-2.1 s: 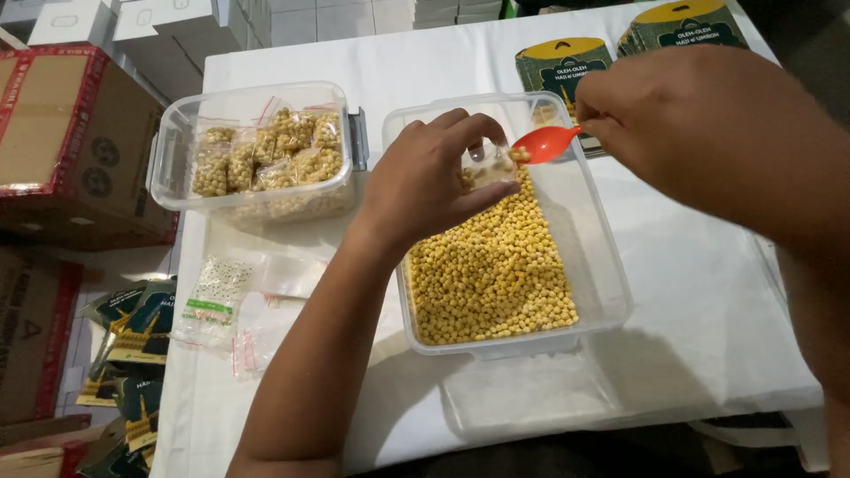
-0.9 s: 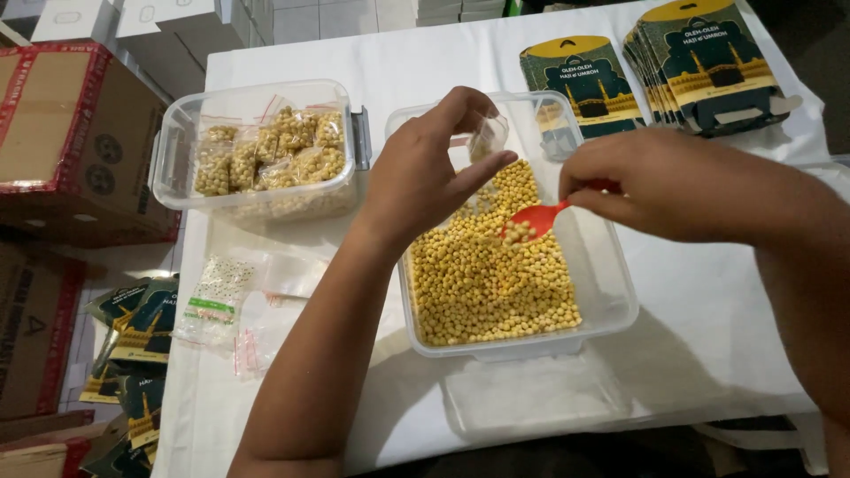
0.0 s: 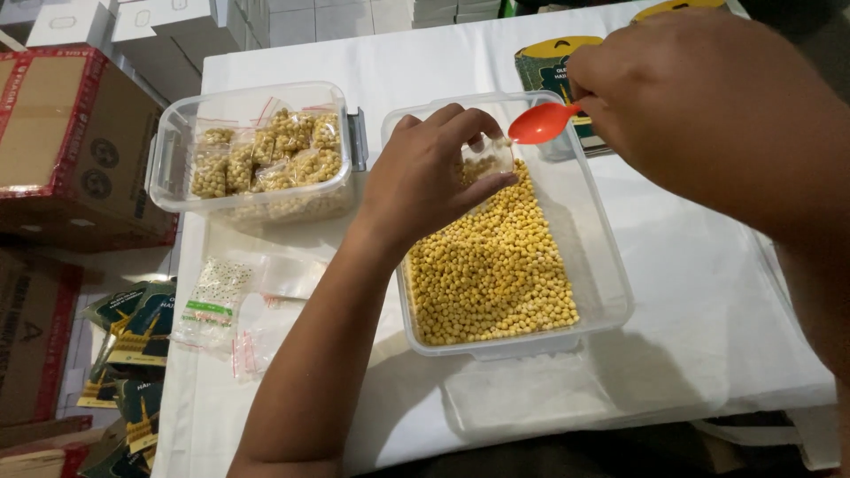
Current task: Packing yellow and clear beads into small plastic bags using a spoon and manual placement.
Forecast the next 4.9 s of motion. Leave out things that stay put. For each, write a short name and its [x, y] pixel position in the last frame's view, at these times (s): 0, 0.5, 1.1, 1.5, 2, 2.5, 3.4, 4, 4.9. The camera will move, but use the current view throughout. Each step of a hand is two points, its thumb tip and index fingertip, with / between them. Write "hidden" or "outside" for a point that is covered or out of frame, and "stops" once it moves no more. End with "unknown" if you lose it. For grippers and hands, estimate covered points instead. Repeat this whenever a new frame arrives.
red plastic spoon: [563, 114] [500, 269] [541, 220] [591, 127] [577, 123] [583, 121] [586, 104] [503, 277] [503, 277]
small clear zip bag: [486, 163] [483, 140] [477, 137] [482, 154] [486, 156] [488, 159] [491, 157] [487, 154] [488, 140]
left hand: [516, 183]/[496, 140] [510, 154]/[489, 124] [508, 146]/[484, 112] [522, 168]/[501, 128] [518, 163]/[502, 131] [521, 171]/[501, 135] [520, 170]/[498, 141] [519, 160]/[475, 131] [477, 118]/[469, 119]
right hand: [605, 102]/[625, 111] [525, 261]/[495, 250] [558, 216]/[557, 221] [620, 119]/[620, 114] [606, 110]/[608, 110] [614, 112]/[614, 102] [615, 94]/[642, 109] [522, 139]/[521, 140] [510, 113]/[512, 121]

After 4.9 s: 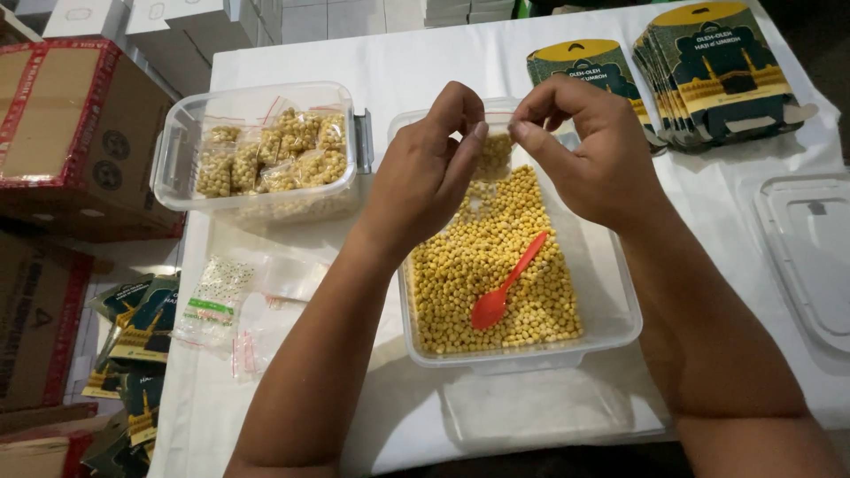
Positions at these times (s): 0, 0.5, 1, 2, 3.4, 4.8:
small clear zip bag: [494, 150] [499, 152] [500, 163] [293, 114] [274, 164] [274, 164]
left hand: [483, 128]/[475, 129] [490, 134]/[483, 132] [501, 140]/[489, 142] [270, 66]/[261, 53] [260, 379]/[259, 368] [377, 214]/[391, 212]
right hand: [518, 124]/[519, 132] [521, 122]/[522, 130] [510, 142]/[513, 144] [481, 153]/[498, 159] [495, 163]/[512, 155] [497, 228]/[470, 170]

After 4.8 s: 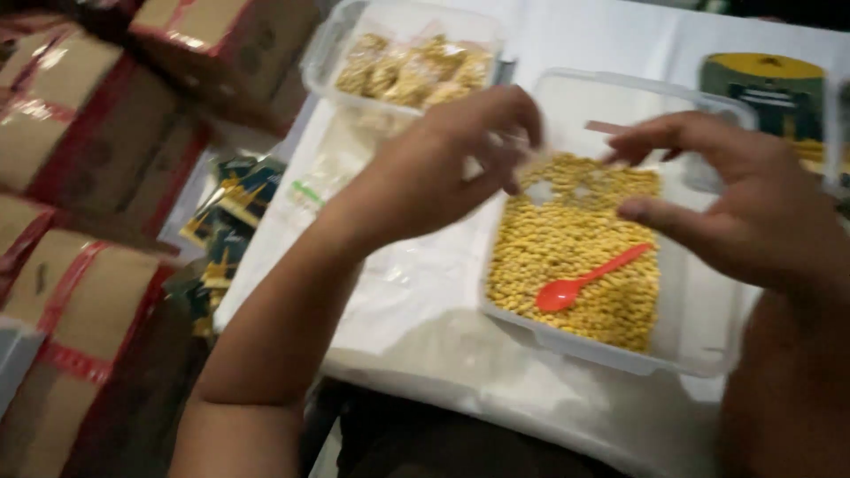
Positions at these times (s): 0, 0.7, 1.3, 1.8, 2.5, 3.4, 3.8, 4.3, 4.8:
red plastic spoon: [586, 279] [586, 279] [586, 279] [586, 279] [586, 279] [586, 279] [583, 283] [555, 252] [576, 262]
small clear zip bag: [526, 159] [654, 142] [660, 139] [660, 142] [682, 121] [670, 138] [656, 109] [662, 115] [656, 129]
left hand: [514, 150]/[532, 151] [652, 125]/[692, 75] [704, 130]/[649, 134] [689, 105]/[669, 127] [665, 151]/[735, 76] [665, 159]/[711, 96] [663, 131]/[678, 75] [654, 147]/[683, 75] [651, 156]/[677, 100]
right hand: [619, 212]/[614, 145] [667, 139]/[666, 135] [672, 128]/[677, 138] [670, 126]/[669, 136] [694, 112]/[697, 118] [670, 131]/[693, 143] [610, 246]/[601, 253] [571, 257]/[583, 265] [592, 257]/[589, 270]

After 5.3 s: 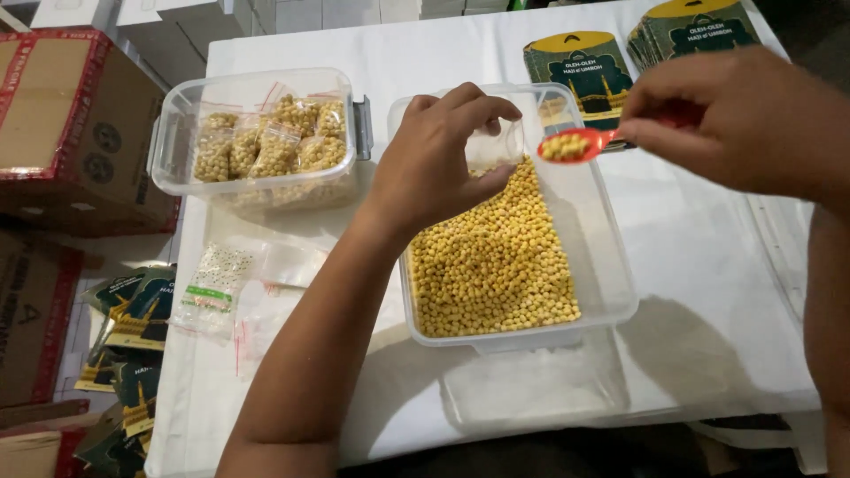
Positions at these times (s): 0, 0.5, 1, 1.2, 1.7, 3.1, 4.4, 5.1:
red plastic spoon: [600, 139] [599, 130] [605, 125] [594, 134] [583, 139] [576, 95] [556, 191] [611, 122]
small clear zip bag: [495, 147] [506, 156] [509, 159] [510, 159] [501, 159] [489, 125] [502, 113] [513, 154]
left hand: [510, 169]/[517, 120] [530, 176]/[528, 131] [533, 173]/[531, 136] [529, 178]/[531, 137] [534, 182]/[524, 133] [515, 125]/[499, 110] [516, 126]/[509, 100] [534, 164]/[527, 133]
right hand: [631, 132]/[636, 131] [624, 117]/[633, 114] [621, 115]/[639, 114] [618, 119]/[624, 123] [606, 131]/[606, 133] [609, 93]/[605, 81] [578, 184]/[568, 184] [640, 106]/[645, 109]

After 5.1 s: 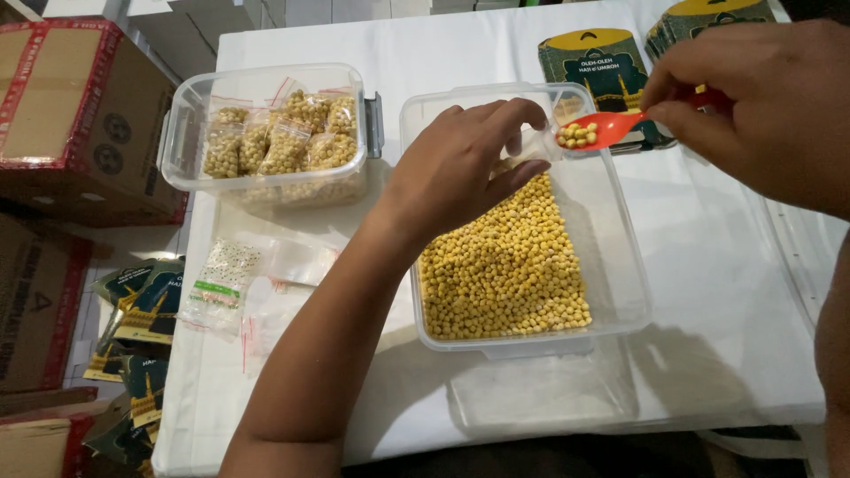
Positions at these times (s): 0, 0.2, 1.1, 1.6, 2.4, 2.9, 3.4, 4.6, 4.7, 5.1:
red plastic spoon: [627, 122] [623, 128] [561, 195] [510, 253] [656, 102] [604, 114] [638, 95] [547, 221] [574, 199] [660, 98]
small clear zip bag: [523, 153] [525, 156] [512, 104] [500, 85] [520, 146] [511, 152] [523, 132] [497, 93] [503, 110] [518, 138]
left hand: [545, 164]/[539, 131] [544, 168]/[538, 133] [518, 103]/[509, 96] [508, 94]/[505, 76] [548, 156]/[536, 126] [553, 169]/[541, 125] [545, 149]/[536, 115] [513, 102]/[508, 82] [525, 118]/[517, 88] [546, 149]/[538, 117]
right hand: [656, 106]/[661, 109] [644, 112]/[653, 115] [587, 186]/[588, 208] [525, 243]/[521, 256] [683, 86]/[684, 93] [633, 100]/[642, 105] [698, 71]/[728, 121] [568, 213]/[567, 221] [600, 195]/[596, 199] [694, 87]/[699, 89]

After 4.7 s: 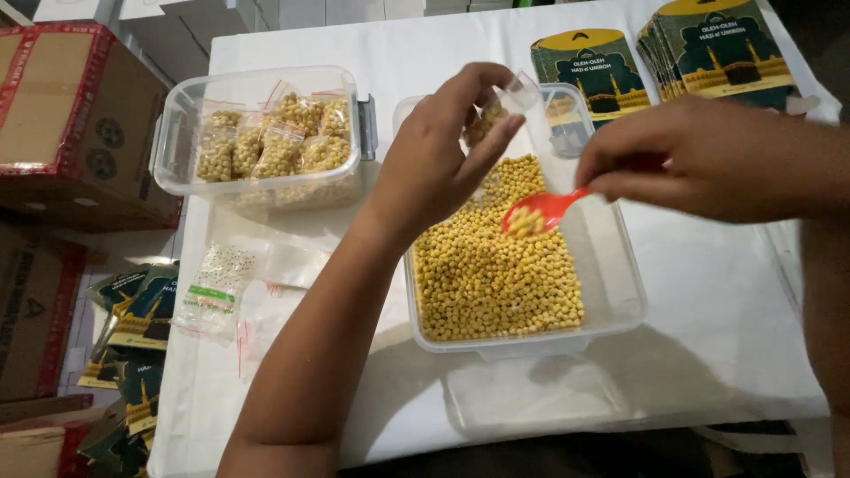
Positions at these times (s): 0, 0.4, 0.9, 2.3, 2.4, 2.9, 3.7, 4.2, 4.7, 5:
red plastic spoon: [567, 200] [651, 100] [640, 75] [595, 163] [627, 120] [608, 101] [505, 256] stops
small clear zip bag: [495, 113] [511, 140] [518, 133] [481, 106] [491, 115] [504, 147] [486, 129] [510, 117] [505, 117] [500, 113]
left hand: [517, 120]/[509, 91] [539, 151]/[531, 120] [538, 141]/[529, 119] [518, 116]/[508, 94] [526, 127]/[513, 102] [540, 171]/[514, 132] [539, 152]/[478, 128] [498, 95]/[488, 97] [493, 96]/[483, 98] [483, 88]/[479, 92]
right hand: [593, 196]/[589, 200] [685, 88]/[689, 90] [677, 66]/[693, 66] [630, 157]/[609, 155] [657, 104]/[651, 108] [639, 83]/[647, 92] [545, 117]/[550, 131] [529, 78]/[536, 84] [526, 87]/[525, 94] [531, 77]/[534, 85]

